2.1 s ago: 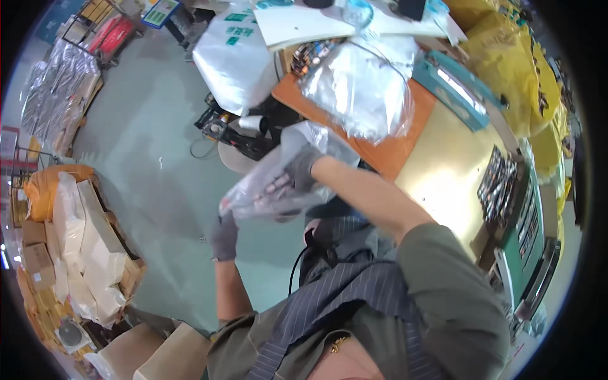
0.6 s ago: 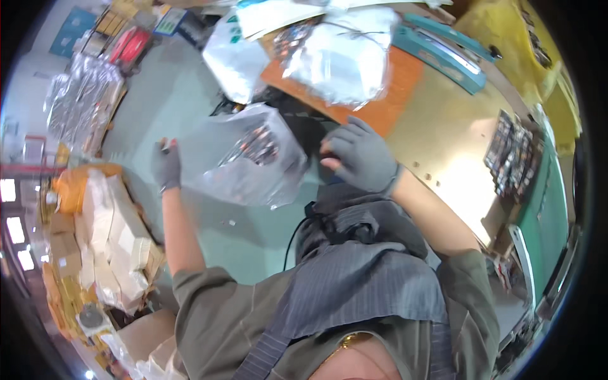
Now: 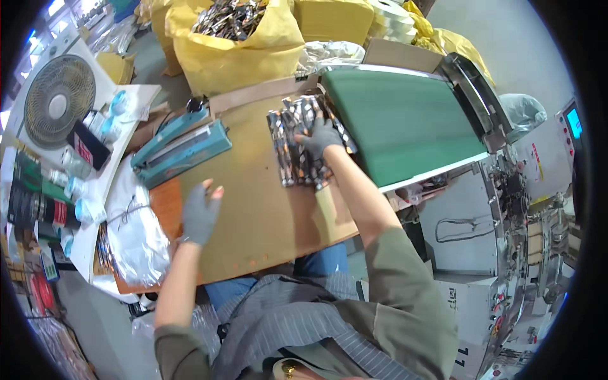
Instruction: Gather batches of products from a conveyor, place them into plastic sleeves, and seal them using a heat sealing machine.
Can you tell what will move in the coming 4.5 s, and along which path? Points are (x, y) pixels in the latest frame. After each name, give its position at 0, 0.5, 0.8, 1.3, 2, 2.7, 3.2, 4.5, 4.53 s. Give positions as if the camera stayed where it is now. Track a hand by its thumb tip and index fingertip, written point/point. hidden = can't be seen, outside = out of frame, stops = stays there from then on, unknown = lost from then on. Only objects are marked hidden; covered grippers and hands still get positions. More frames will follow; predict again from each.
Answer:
bundle of patterned wrapped chopsticks: (304, 142) (272, 161) (270, 160) (218, 189) (248, 284) (263, 280) (264, 272) (207, 234) (211, 226)
clear plastic sleeve: hidden hidden hidden hidden (140, 247) (192, 237) (254, 256) (209, 229) (211, 220)
left hand: (217, 192)/(207, 184) (248, 143)/(251, 150) (248, 132)/(263, 137) (224, 213)/(219, 185) (167, 248)/(160, 245) (159, 237)/(166, 234) (271, 310)/(253, 312) (181, 202)/(176, 175) (182, 198)/(167, 162)
right hand: (294, 139)/(323, 110) (295, 114)/(312, 117) (257, 143)/(270, 138) (234, 216)/(247, 135) (214, 240)/(211, 241) (236, 228)/(221, 223) (278, 287)/(265, 285) (215, 202)/(226, 181) (212, 192)/(225, 178)

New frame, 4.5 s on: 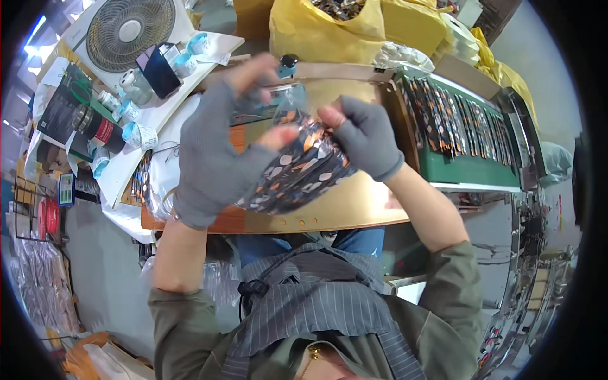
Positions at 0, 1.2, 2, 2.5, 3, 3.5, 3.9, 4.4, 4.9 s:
bundle of patterned wrapped chopsticks: (296, 166) (257, 151) (237, 176) stops
clear plastic sleeve: (295, 161) (257, 148) (237, 175) stops
bundle of patterned wrapped chopsticks: (454, 120) (454, 120) (454, 120) (454, 120) (454, 120) (454, 120) (389, 109) (340, 119) (317, 110)
clear plastic sleeve: hidden hidden hidden (181, 191) (295, 208) (248, 165) (287, 141) (294, 140) (263, 141)
left hand: (293, 124)/(281, 90) (254, 126)/(251, 124) (178, 181)/(175, 182) (182, 178)/(191, 179) (281, 203)/(297, 205) (241, 160)/(251, 161) (332, 126)/(312, 123) (339, 116)/(330, 127) (333, 175)/(312, 121)
right hand: (314, 131)/(323, 125) (283, 73)/(292, 68) (321, 211)/(325, 193) (327, 208)/(331, 195) (299, 202)/(308, 194) (477, 132)/(488, 140) (389, 120)/(400, 104) (336, 120)/(335, 126) (328, 165)/(340, 105)

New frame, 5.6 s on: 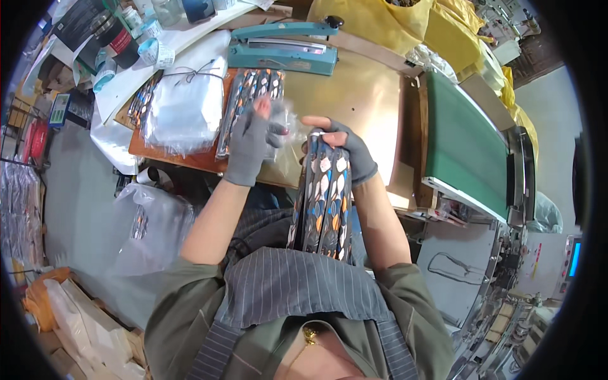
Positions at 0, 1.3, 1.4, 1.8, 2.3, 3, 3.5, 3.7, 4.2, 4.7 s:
large translucent plastic bag: (152, 228) (152, 228) (152, 228) (152, 228) (152, 228) (152, 228) (152, 228) (152, 228) (152, 228) (159, 239)
bundle of patterned wrapped chopsticks: (249, 100) (249, 100) (249, 100) (249, 100) (249, 100) (249, 100) (244, 138) (236, 139) (162, 172) (160, 235)
clear plastic sleeve: (249, 99) (249, 99) (249, 99) (249, 99) (249, 99) (249, 99) (244, 138) (236, 139) (163, 172) (160, 235)
bundle of patterned wrapped chopsticks: (323, 198) (360, 116) (361, 124) (369, 111) (292, 120) (282, 101) (280, 100) (269, 99) (164, 149) (165, 227)
clear plastic sleeve: (283, 125) (362, 112) (363, 120) (366, 110) (293, 115) (282, 99) (281, 98) (269, 96) (162, 147) (165, 227)
left hand: (282, 118)/(289, 115) (340, 63)/(336, 66) (341, 71)/(337, 64) (365, 72)/(363, 72) (301, 96)/(297, 81) (280, 72)/(278, 75) (240, 101)/(223, 99) (236, 101)/(224, 107) (131, 207)/(118, 185) (142, 292)/(142, 293)
right hand: (327, 135)/(306, 127) (416, 99)/(415, 98) (417, 103)/(417, 102) (409, 102)/(427, 83) (319, 60)/(321, 68) (325, 35)/(330, 37) (325, 36)/(332, 40) (300, 72)/(308, 72) (164, 159)/(156, 131) (161, 253)/(144, 240)

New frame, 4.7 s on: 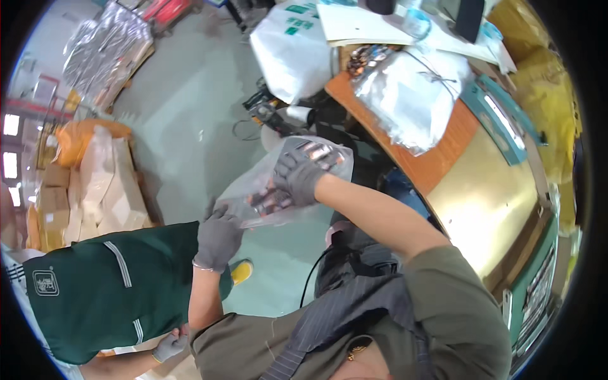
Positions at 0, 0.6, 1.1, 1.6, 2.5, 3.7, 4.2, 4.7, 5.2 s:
large translucent plastic bag: (283, 182) (284, 160) stops
bundle of patterned wrapped chopsticks: (290, 180) (273, 149) (273, 149) (273, 149) hidden hidden hidden hidden hidden
clear plastic sleeve: (290, 180) (273, 149) (273, 149) (273, 149) hidden hidden hidden hidden hidden
bundle of patterned wrapped chopsticks: (296, 175) (275, 148) (275, 148) (275, 148) hidden hidden hidden hidden hidden
clear plastic sleeve: (296, 175) (275, 148) (275, 148) (275, 148) hidden hidden hidden hidden hidden
bundle of patterned wrapped chopsticks: (538, 283) (538, 283) (538, 283) (538, 283) (515, 207) (510, 207) stops
clear plastic sleeve: hidden hidden (440, 133) (479, 214) (483, 152) (485, 144) (485, 143) (485, 142) (480, 148)
left hand: (241, 227)/(238, 226) (417, 133)/(415, 120) (457, 135)/(451, 140) (497, 211)/(505, 211) (492, 191)/(497, 171) (493, 180)/(494, 157) unknown
right hand: (294, 204)/(280, 178) (465, 226)/(476, 218) (465, 249)/(477, 241) (476, 217)/(476, 212) (495, 244)/(501, 245) (473, 250)/(484, 250) (473, 250)/(484, 251) (473, 251)/(484, 252) (540, 274)/(542, 287)

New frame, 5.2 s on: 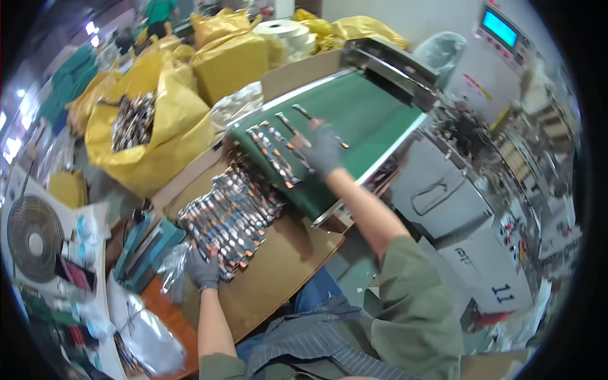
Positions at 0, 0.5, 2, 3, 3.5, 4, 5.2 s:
bundle of patterned wrapped chopsticks: (228, 218) (229, 221) (241, 354) (176, 287) (167, 329) (179, 309) (164, 315)
clear plastic sleeve: (176, 267) (175, 268) (164, 357) (172, 302) (161, 345) (171, 306) (162, 313)
left hand: (214, 250)/(192, 241) (210, 241)/(197, 238) (170, 327)/(163, 310) (144, 283)/(144, 280) (151, 304)/(156, 294) (180, 288)/(178, 281) (159, 300)/(150, 298)
right hand: (297, 144)/(315, 126) (230, 182)/(249, 165) (198, 320)/(184, 318) (194, 230)/(191, 227) (166, 265)/(169, 245) (144, 227)/(151, 217) (234, 290)/(225, 262)

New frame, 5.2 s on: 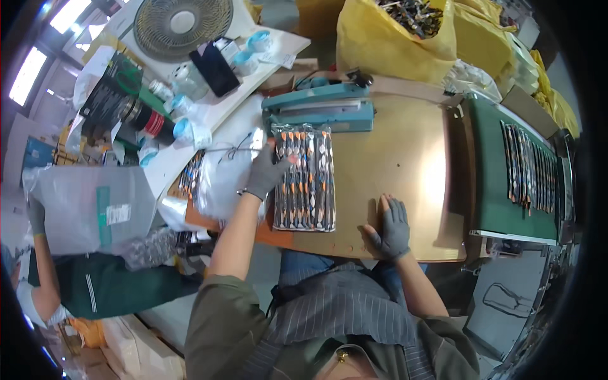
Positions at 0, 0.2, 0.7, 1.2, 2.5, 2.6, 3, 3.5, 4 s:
clear plastic sleeve: hidden (241, 180) (312, 204) (335, 214) (310, 162) (311, 161) (308, 158) (305, 157) (306, 170)
batch of patterned wrapped chopsticks: (528, 171) (528, 171) (528, 171) (528, 171) (510, 169) (512, 170) (525, 179) (525, 179) (515, 171)
left hand: (294, 159)/(284, 149) (248, 195)/(237, 188) (302, 201)/(302, 205) (304, 191)/(322, 175) (345, 166)/(329, 149) (348, 165)/(332, 148) (348, 164)/(335, 147) (346, 162)/(332, 147) (348, 179)/(334, 163)
right hand: (372, 215)/(389, 187) (377, 238)/(390, 217) (340, 231)/(342, 207) (368, 212)/(381, 194) (506, 166)/(514, 170) (493, 158)/(506, 157) (477, 191)/(506, 195) (471, 189)/(500, 190) (536, 185)/(548, 196)

